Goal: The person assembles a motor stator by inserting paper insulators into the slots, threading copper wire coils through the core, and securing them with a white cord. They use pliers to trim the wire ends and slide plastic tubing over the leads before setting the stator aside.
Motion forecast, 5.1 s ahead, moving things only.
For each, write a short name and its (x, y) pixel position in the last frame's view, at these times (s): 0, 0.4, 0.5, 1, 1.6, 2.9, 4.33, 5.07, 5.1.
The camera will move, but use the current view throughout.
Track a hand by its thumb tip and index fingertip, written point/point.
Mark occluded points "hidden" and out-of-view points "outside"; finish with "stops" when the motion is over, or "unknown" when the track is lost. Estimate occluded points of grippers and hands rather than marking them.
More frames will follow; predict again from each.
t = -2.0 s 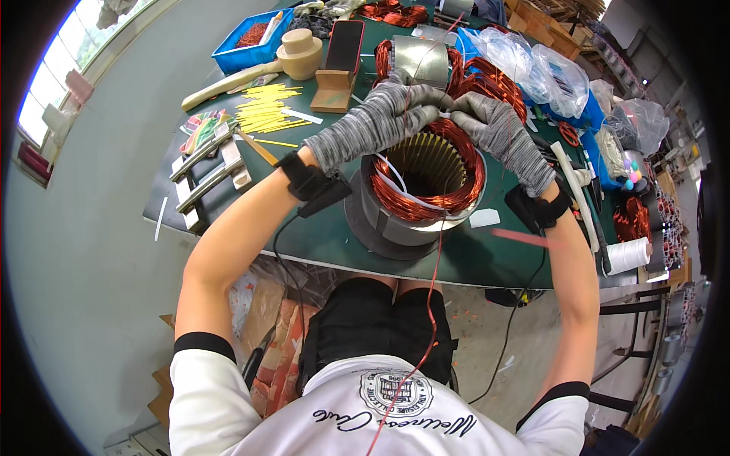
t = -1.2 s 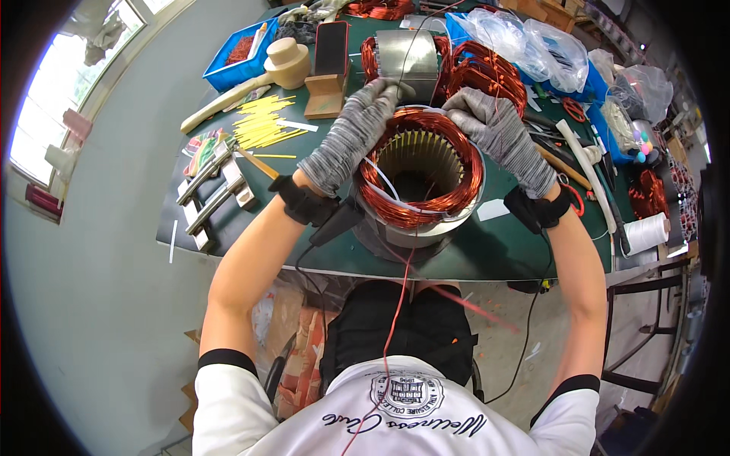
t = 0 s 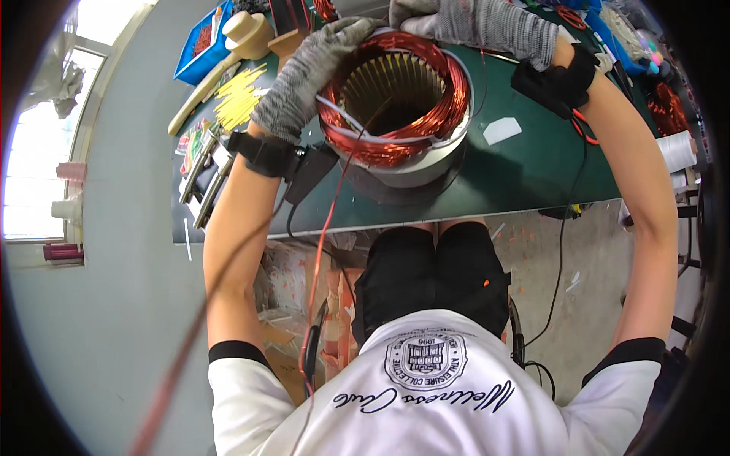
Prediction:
motor stator with copper windings: (396, 105) (396, 105) (398, 104) (399, 105) (400, 106) (405, 104) (371, 110) (387, 103) (387, 103)
white insulating paper piece: (386, 31) (381, 31) hidden hidden hidden hidden hidden (320, 152) (322, 147)
dark round turntable base: (408, 194) (408, 194) (408, 194) (408, 194) (408, 194) (408, 194) (342, 153) (365, 170) (366, 171)
left hand: (361, 45)/(375, 27) (364, 38)/(383, 22) (364, 33)/(382, 29) (377, 28)/(381, 34) (378, 33)/(384, 36) (374, 35)/(379, 33) (339, 165)/(327, 132) (311, 162)/(322, 151) (314, 158)/(323, 147)
right hand: (411, 25)/(408, 23) (413, 30)/(405, 25) (415, 31)/(405, 26) (404, 34)/(396, 30) (406, 33)/(396, 32) (401, 33)/(391, 28) (453, 108)/(439, 82) (450, 117)/(438, 103) (450, 117)/(438, 104)

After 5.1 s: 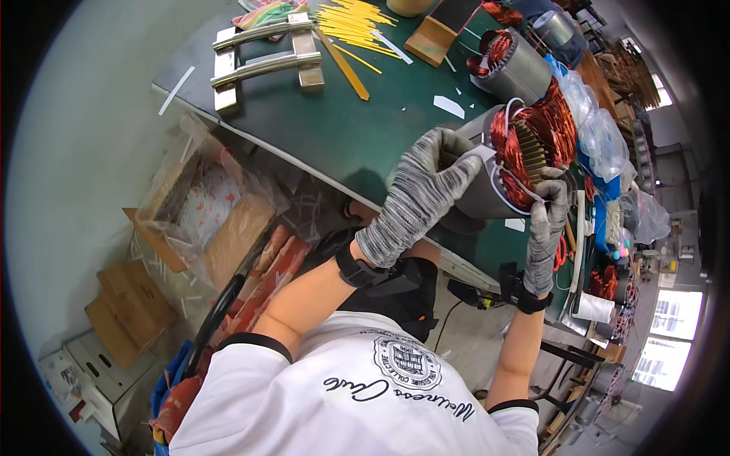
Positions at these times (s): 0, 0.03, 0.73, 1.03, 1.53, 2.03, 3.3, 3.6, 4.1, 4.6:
motor stator with copper windings: (508, 160) (507, 160) (505, 164) (496, 162) (501, 163) (487, 157) (484, 156) (496, 162) stops
white insulating paper piece: (479, 155) (483, 154) (493, 127) (497, 116) (503, 99) (507, 101) hidden hidden hidden hidden
dark round turntable base: (435, 179) (435, 180) (440, 206) (441, 210) (447, 214) (437, 213) stops
left hand: (473, 156)/(470, 152) (477, 156)/(473, 151) (499, 107)/(496, 101) (498, 106)/(491, 104) (504, 94)/(498, 90) (511, 91)/(503, 90) (508, 103)/(507, 99) (521, 100)/(516, 100) (509, 101)/(506, 96) (515, 113)/(509, 109)
right hand: (537, 204)/(540, 192) (536, 203)/(539, 193) (588, 159)/(577, 143) (534, 118)/(528, 106) (542, 129)/(540, 120) (530, 104)/(520, 97) (527, 104)/(532, 100) (533, 116)/(528, 111) (534, 117)/(534, 102) (544, 116)/(537, 103)

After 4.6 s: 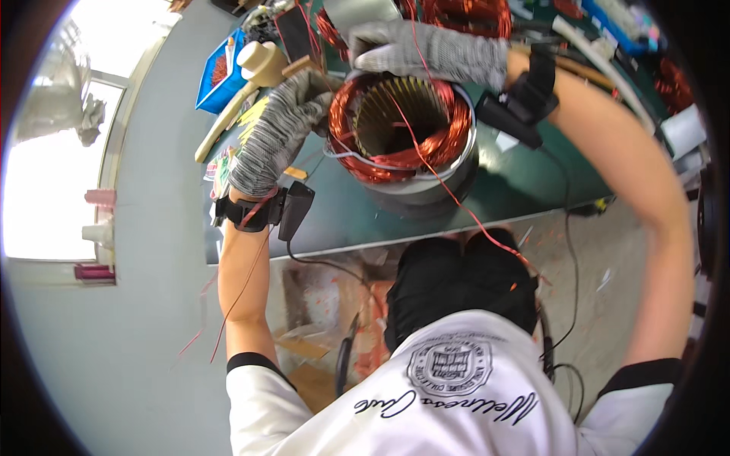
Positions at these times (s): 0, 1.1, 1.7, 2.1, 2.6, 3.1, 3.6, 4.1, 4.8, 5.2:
white insulating paper piece: (506, 141) (506, 141) (505, 138) (520, 213) (491, 237) (513, 202) (509, 83) (419, 18) (452, 52) (439, 50)
white insulating paper piece: hidden hidden hidden hidden (463, 255) (353, 113) (284, 165) hidden hidden hidden
left hand: (335, 97)/(340, 92) (356, 63)/(357, 55) (329, 96)/(349, 69) (366, 217)/(351, 194) (441, 248)/(438, 243) (317, 118)/(332, 101) (270, 176)/(284, 164) (155, 147)/(152, 122) (340, 63)/(340, 46) (362, 72)/(377, 43)
right hand: (364, 55)/(351, 52) (385, 51)/(372, 38) (507, 134)/(503, 110) (527, 215)/(529, 203) (500, 237)/(502, 220) (525, 193)/(524, 183) (512, 80)/(502, 76) (419, 6)/(412, 7) (450, 44)/(444, 43) (431, 58)/(429, 60)

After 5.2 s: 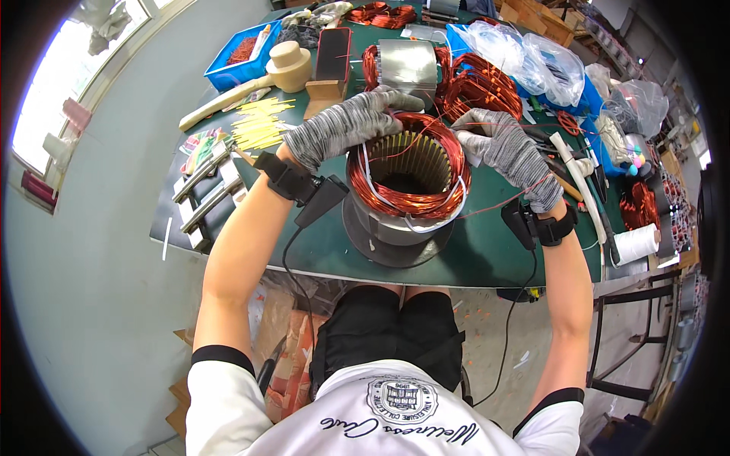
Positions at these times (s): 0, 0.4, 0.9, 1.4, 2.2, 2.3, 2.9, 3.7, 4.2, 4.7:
white insulating paper piece: (465, 135) (441, 119) (425, 115) (427, 113) hidden hidden hidden (409, 103) stops
left hand: (405, 127)/(423, 108) (404, 121)/(414, 105) (409, 114)/(427, 112) (408, 113)/(425, 108) (408, 116)/(426, 112) (408, 115)/(426, 112) (394, 124)/(421, 108) (401, 110)/(413, 112) (394, 117)/(408, 108) (390, 107)/(401, 111)
right hand: (457, 138)/(453, 138) (449, 123)/(448, 120) (445, 119)/(441, 117) (439, 115)/(435, 113) (442, 117)/(431, 112) (441, 117)/(431, 112) (428, 122)/(419, 116) (431, 113)/(428, 110) (424, 111)/(420, 100) (421, 110)/(420, 102)

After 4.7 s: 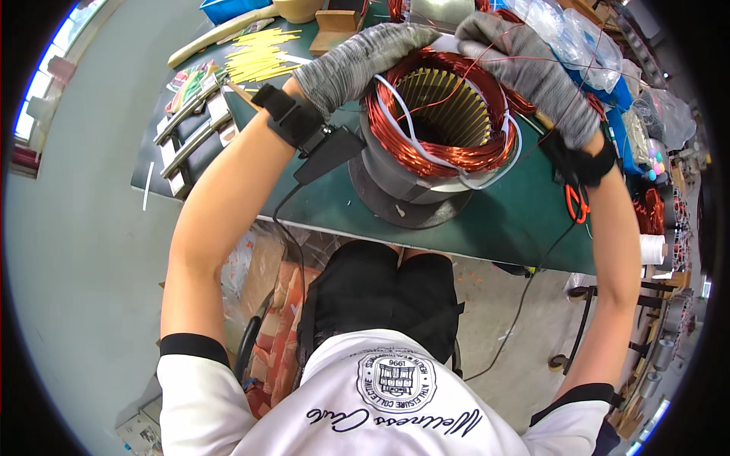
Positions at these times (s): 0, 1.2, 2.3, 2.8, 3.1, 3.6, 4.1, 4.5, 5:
left hand: (425, 39)/(435, 47) (422, 52)/(454, 50) (436, 41)/(453, 52) (425, 48)/(447, 47) (433, 47)/(457, 49) (424, 66)/(452, 47) (430, 73)/(465, 56) (442, 46)/(463, 47) (437, 47)/(459, 51)
right hand: (462, 49)/(460, 41) (489, 56)/(482, 54) (487, 67)/(478, 64) (478, 69)/(469, 59) (479, 58)/(469, 50) (480, 65)/(468, 54) (481, 65)/(475, 62) (465, 53)/(458, 43) (470, 63)/(467, 55)

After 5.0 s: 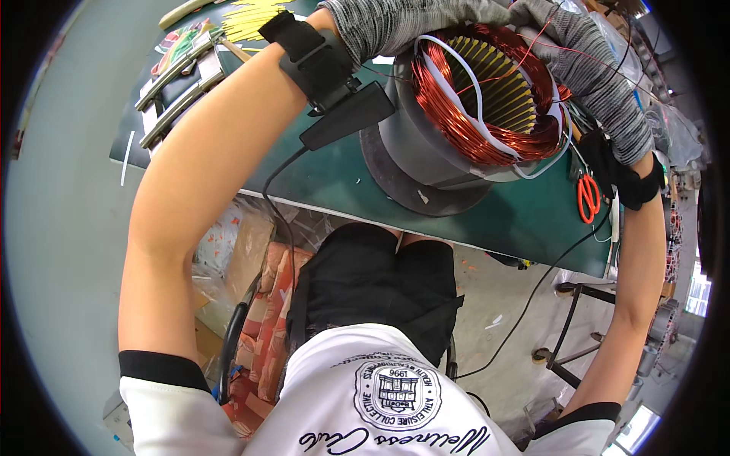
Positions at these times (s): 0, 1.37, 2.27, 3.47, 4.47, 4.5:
motor stator with copper windings: (473, 103) (442, 102) (464, 107) (474, 109) (461, 106) (460, 106)
white insulating paper piece: hidden (264, 108) hidden hidden outside outside
dark round turntable base: (415, 194) (405, 178) (382, 108) (404, 182) (401, 174) (402, 175)
left hand: (490, 17)/(509, 27) (270, 142)/(300, 70) (377, 183)/(400, 165) (470, 23)/outside (444, 19)/(438, 20) (446, 19)/(439, 20)
right hand: (525, 41)/(520, 32) (472, 142)/(472, 77) (513, 167)/(505, 123) (455, 159)/(494, 119) (482, 178)/(499, 138) (482, 178)/(499, 138)

